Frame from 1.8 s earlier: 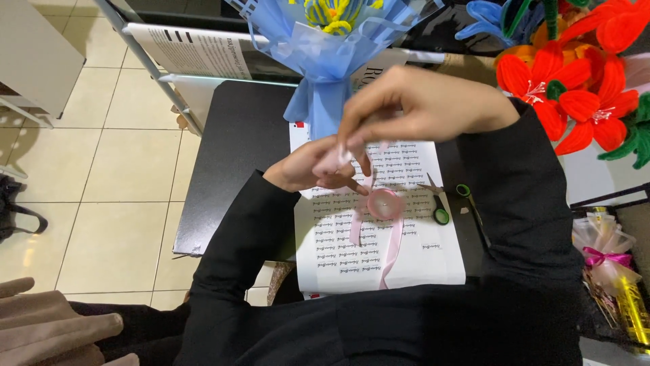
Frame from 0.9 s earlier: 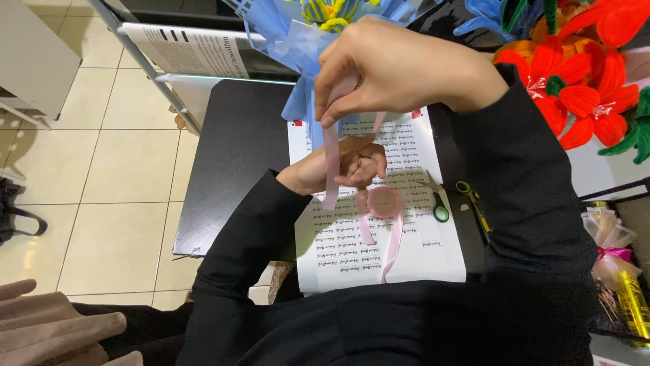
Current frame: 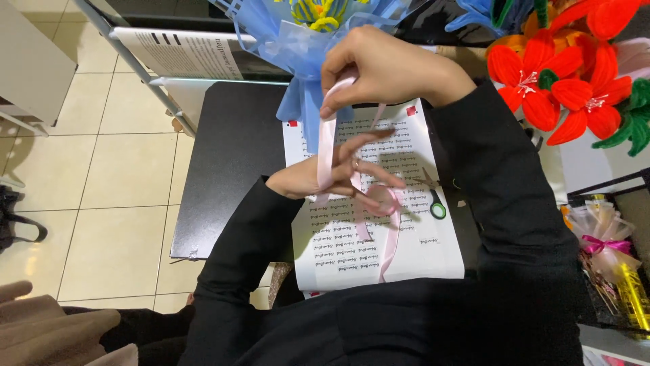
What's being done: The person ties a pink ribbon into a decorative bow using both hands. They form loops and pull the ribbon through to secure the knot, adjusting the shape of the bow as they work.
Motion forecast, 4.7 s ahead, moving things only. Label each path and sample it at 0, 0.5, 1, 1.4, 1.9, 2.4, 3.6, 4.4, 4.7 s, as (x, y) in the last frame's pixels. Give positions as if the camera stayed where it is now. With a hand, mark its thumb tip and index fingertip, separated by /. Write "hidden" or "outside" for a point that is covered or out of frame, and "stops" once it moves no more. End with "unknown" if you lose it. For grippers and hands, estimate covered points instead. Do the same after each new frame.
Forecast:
cut length of pink satin ribbon: (331, 117) (321, 134) (309, 178) (316, 204) (327, 199) (331, 200) (299, 159) (309, 160) (307, 160)
left hand: (361, 190)/(393, 131) (289, 108)/(334, 79) (260, 113)/(331, 92) (281, 155)/(361, 152) (327, 162)/(374, 172) (361, 184)/(387, 191) (285, 130)/(331, 106) (274, 114)/(331, 98) (276, 115)/(331, 101)
right hand: (320, 117)/(337, 108) (343, 137)/(343, 145) (336, 203)/(333, 197) (363, 192)/(360, 190) (372, 200)/(368, 206) (342, 190)/(345, 183) (326, 157)/(327, 141) (324, 197)/(325, 186) (332, 209)/(326, 185)

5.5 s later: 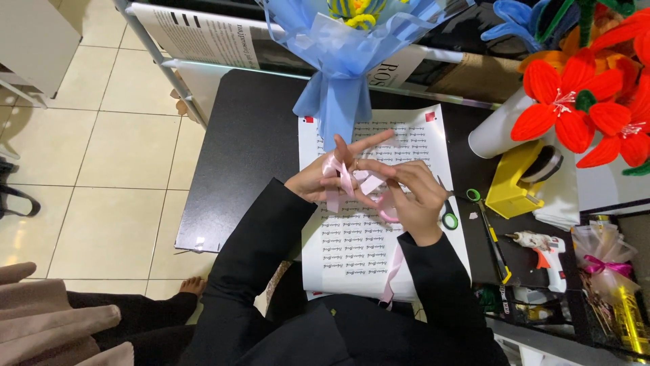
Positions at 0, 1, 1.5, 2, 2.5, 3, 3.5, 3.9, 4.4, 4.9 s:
cut length of pink satin ribbon: (345, 178) (344, 175) (349, 179) (352, 182) (343, 167) (353, 175) (354, 167) (355, 160) (350, 162) (350, 165)
left hand: (335, 132)/(394, 135) (333, 126)/(386, 131) (337, 135)/(394, 139) (349, 140)/(396, 140) (318, 113)/(369, 103) (340, 114)/(392, 104) (341, 117)/(390, 111) (332, 111)/(385, 100) (352, 118)/(399, 122) (349, 120)/(392, 123)
right hand: (384, 172)/(384, 175) (353, 234)/(349, 210) (353, 206)/(350, 189) (376, 199)/(371, 191) (331, 229)/(326, 228) (379, 182)/(373, 177) (373, 183)/(373, 172) (357, 185)/(357, 178) (350, 184)/(348, 185) (351, 176)/(362, 162)

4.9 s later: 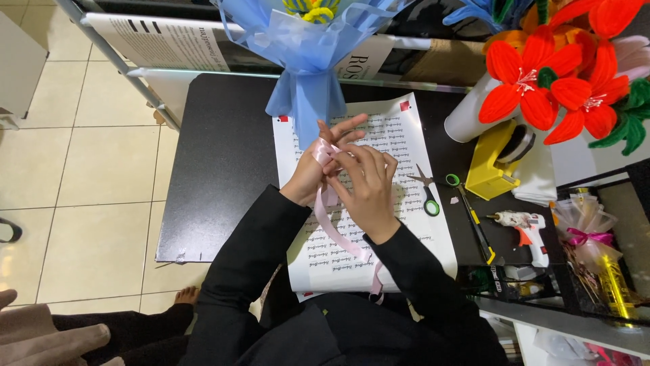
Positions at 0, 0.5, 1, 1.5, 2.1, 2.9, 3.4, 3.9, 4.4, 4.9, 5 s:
cut length of pink satin ribbon: (324, 163) (328, 164) (328, 164) (328, 163) (331, 163) (334, 164) (340, 169) (331, 165) (335, 166) stops
left hand: (317, 118)/(362, 118) (322, 119)/(367, 124) (320, 121)/(365, 128) (316, 125)/(364, 125) (322, 130)/(362, 124) (321, 124)/(360, 122) (337, 133)/(375, 140) (328, 138)/(357, 149) (334, 137)/(365, 142) (344, 137)/(374, 153) (339, 132)/(375, 150)
right hand: (327, 174)/(335, 159) (328, 174)/(342, 153) (328, 165)/(339, 154) (333, 161)/(346, 168) (324, 161)/(345, 170) (331, 202)/(333, 195) (360, 164)/(353, 157) (342, 156)/(339, 147) (348, 159)/(338, 141) (355, 161)/(354, 166) (345, 155)/(344, 155)

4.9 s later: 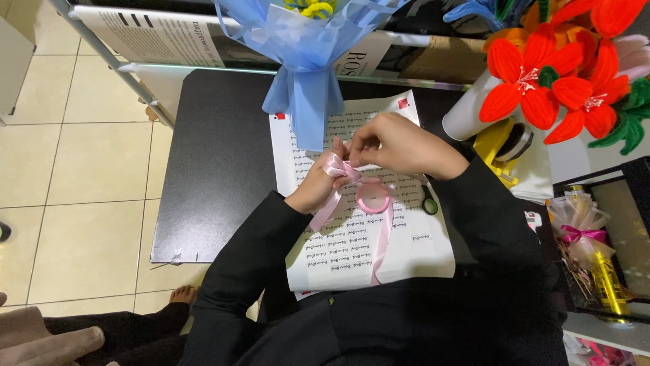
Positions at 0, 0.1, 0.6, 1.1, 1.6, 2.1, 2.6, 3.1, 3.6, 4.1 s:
cut length of pink satin ribbon: (339, 169) (339, 169) (340, 166) (344, 168) (345, 168) (346, 175) (344, 171) (343, 168) (327, 158) (329, 158)
left hand: (345, 136)/(375, 152) (340, 131)/(376, 149) (337, 124)/(372, 155) (347, 146)/(372, 165) (334, 137)/(376, 133) (341, 144)/(376, 129) (338, 144)/(367, 134) (340, 151)/(359, 155) (314, 122)/(358, 126) (323, 128)/(361, 127)
right hand: (356, 160)/(354, 166) (346, 155)/(345, 154) (353, 143)/(355, 137) (358, 167)/(354, 145) (420, 173)/(468, 116) (371, 173)/(364, 162) (351, 163)/(355, 152) (341, 146)/(337, 135) (358, 172)/(354, 165) (350, 177)/(351, 172)

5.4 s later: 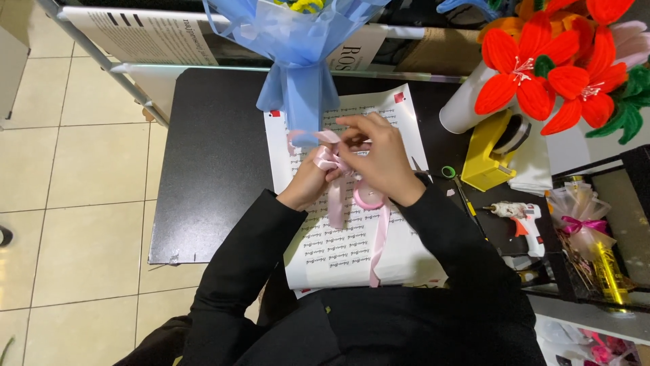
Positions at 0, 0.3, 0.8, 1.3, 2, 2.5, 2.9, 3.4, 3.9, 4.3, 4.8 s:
cut length of pink satin ribbon: (329, 160) (332, 160) (331, 163) (336, 163) (338, 166) (338, 168) (339, 161) (319, 155) (313, 154) (316, 157) (320, 164)
left hand: (332, 142)/(352, 153) (339, 135)/(364, 158) (334, 134)/(365, 136) (336, 143)/(361, 175) (334, 143)/(357, 175) (340, 141)/(356, 179) (337, 134)/(363, 166) (290, 113)/(341, 117) (284, 120)/(335, 126) (291, 119)/(337, 124) (307, 124)/(347, 140)
right hand: (340, 148)/(338, 122) (344, 128)/(339, 119) (352, 126)/(350, 117) (348, 157)/(328, 115) (342, 156)/(340, 132) (356, 158)/(339, 134) (354, 130)/(388, 85) (380, 237)/(371, 231) (396, 310)/(372, 290) (333, 185)/(334, 180) (359, 202)/(360, 178)

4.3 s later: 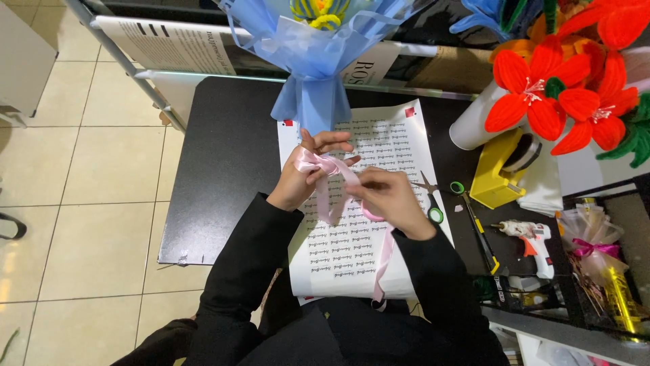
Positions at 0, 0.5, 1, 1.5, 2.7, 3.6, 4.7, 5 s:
left hand: (304, 128)/(349, 135) (320, 134)/(357, 151) (318, 130)/(358, 143) (319, 132)/(358, 145) (321, 135)/(363, 147) (313, 129)/(354, 136) stops
right hand: (342, 194)/(343, 189) (367, 212)/(369, 188) (366, 208)/(369, 178) (357, 185)/(346, 179) (340, 177)/(337, 180) (361, 195)/(358, 186) (341, 179)/(334, 169) (337, 184)/(334, 178)

